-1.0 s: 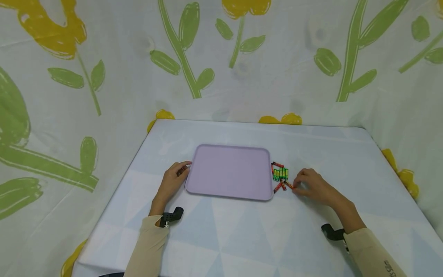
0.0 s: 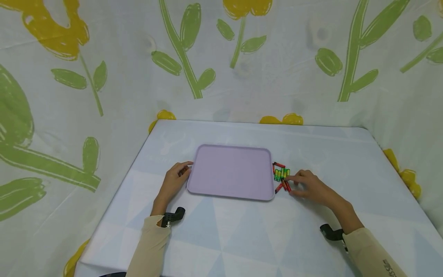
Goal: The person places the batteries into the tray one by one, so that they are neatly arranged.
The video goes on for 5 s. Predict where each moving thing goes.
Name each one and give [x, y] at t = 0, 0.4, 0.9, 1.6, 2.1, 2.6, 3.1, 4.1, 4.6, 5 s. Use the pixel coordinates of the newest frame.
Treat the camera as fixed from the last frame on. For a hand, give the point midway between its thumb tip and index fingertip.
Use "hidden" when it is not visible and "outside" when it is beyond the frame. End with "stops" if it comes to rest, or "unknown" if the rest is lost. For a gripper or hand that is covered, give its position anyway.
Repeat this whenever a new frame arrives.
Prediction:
red and black battery: [288, 185] [289, 186] [282, 180] [260, 173] [251, 171] [237, 171] [226, 171] [209, 171] [201, 171] [197, 170]
right hand: [287, 189] [289, 189] [282, 182] [259, 176] [250, 174] [236, 174] [224, 175] [207, 175] [199, 174] [196, 173]

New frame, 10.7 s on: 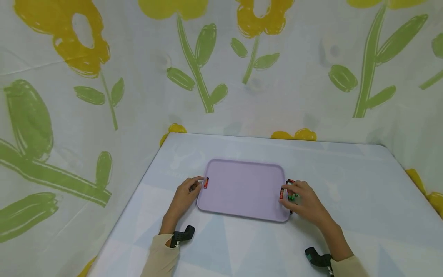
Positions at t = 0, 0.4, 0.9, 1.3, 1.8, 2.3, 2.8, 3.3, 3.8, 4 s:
red and black battery: [282, 193] [266, 191] [249, 188] [239, 186] [227, 185] [218, 184] [212, 183] stops
right hand: [280, 197] [265, 194] [247, 190] [236, 189] [225, 189] [216, 187] [210, 185] [207, 185] [211, 184] [218, 184]

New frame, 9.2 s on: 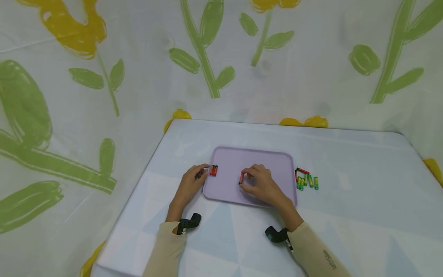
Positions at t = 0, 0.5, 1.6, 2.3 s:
red and black battery: [242, 178] [231, 176] [219, 172] [217, 171]
right hand: [239, 182] [229, 179] [218, 175] [220, 173]

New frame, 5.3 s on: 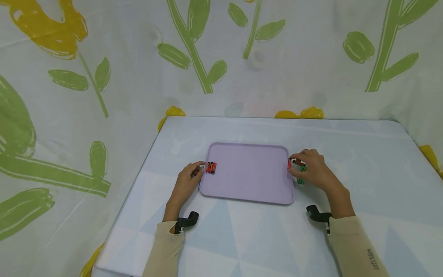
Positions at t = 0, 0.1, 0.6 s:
red and black battery: [289, 164] [285, 164] [270, 167]
right hand: [289, 166] [285, 166] [271, 170]

